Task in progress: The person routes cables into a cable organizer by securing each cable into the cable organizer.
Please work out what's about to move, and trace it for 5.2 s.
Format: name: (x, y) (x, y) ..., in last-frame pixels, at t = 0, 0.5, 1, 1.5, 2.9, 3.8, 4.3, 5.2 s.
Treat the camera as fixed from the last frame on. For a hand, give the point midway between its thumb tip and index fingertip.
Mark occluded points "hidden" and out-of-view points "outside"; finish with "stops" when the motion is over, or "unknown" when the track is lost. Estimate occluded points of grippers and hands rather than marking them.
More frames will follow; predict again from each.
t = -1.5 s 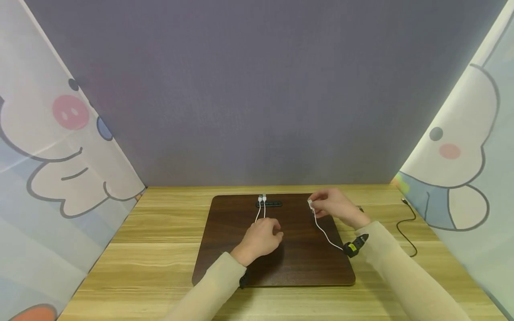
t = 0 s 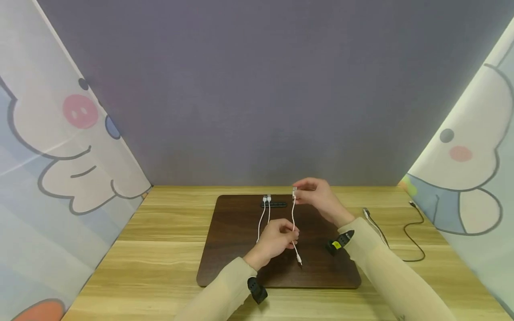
white USB cable: (294, 226) (287, 222) (283, 214) (281, 213) (274, 217) stops
left hand: (300, 238) (293, 237) (285, 236) (282, 238) (275, 244) (275, 243) (276, 246) (278, 247)
right hand: (293, 193) (290, 186) (285, 181) (281, 182) (273, 197) (273, 198) (274, 195) (312, 197)

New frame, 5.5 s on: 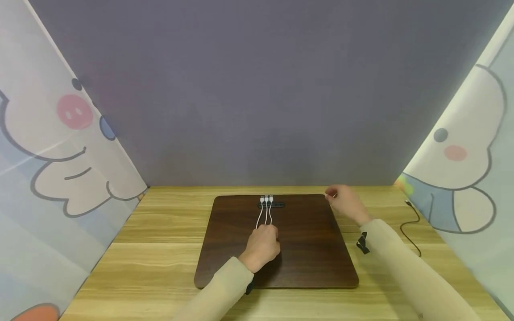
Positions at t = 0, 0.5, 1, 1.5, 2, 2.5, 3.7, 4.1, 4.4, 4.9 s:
white USB cable: (379, 237) (379, 237) (377, 235) (377, 235) (374, 235) (362, 236) (338, 233) (332, 231) (320, 229) (308, 229)
left hand: (275, 249) (275, 250) (275, 250) (275, 251) (275, 251) (278, 247) (301, 234) (309, 232) (315, 235) (314, 240)
right hand: (329, 197) (354, 201) (370, 215) (370, 216) (359, 213) (346, 209) (325, 208) (321, 206) (314, 205) (306, 196)

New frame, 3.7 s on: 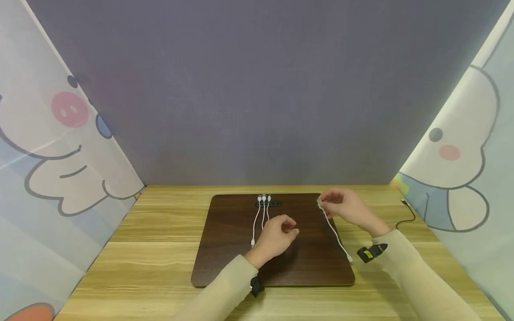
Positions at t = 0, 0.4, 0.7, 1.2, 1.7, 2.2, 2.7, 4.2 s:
white USB cable: (335, 231) (329, 230) (317, 227) (306, 227) (295, 219) (288, 208) (281, 204) (275, 215)
left hand: (299, 233) (306, 230) (313, 233) (312, 238) (301, 233) (294, 228) (285, 226) (278, 242)
right hand: (322, 206) (318, 204) (311, 203) (304, 195) (293, 184) (285, 175) (278, 174) (273, 195)

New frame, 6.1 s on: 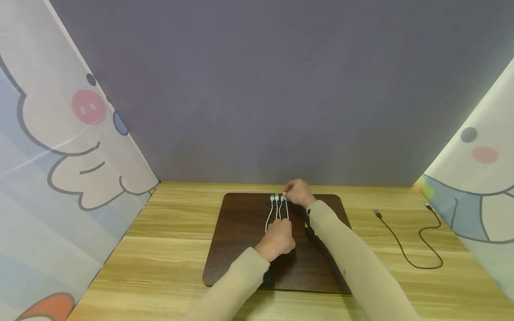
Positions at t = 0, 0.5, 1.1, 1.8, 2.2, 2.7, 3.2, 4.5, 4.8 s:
right hand: (286, 196) (286, 196) (286, 196) (285, 197) (289, 198) (297, 202) (313, 208) (377, 200) (385, 213)

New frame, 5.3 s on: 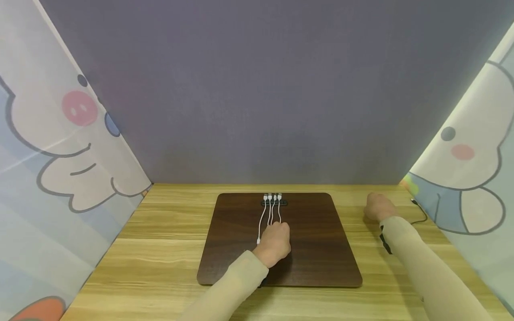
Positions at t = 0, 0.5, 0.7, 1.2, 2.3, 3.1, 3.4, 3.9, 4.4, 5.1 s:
black USB cable: (422, 221) (429, 250) (422, 245) (404, 225) (383, 226) (354, 240) (335, 246) (322, 245) (317, 244) (314, 244)
left hand: (286, 250) (286, 250) (285, 250) (284, 250) (296, 239) (311, 235) (314, 233) (306, 227) (300, 226) (292, 228)
right hand: (377, 213) (368, 215) (361, 215) (346, 213) (316, 208) (303, 204) (299, 200) (295, 188) (293, 182) (289, 185)

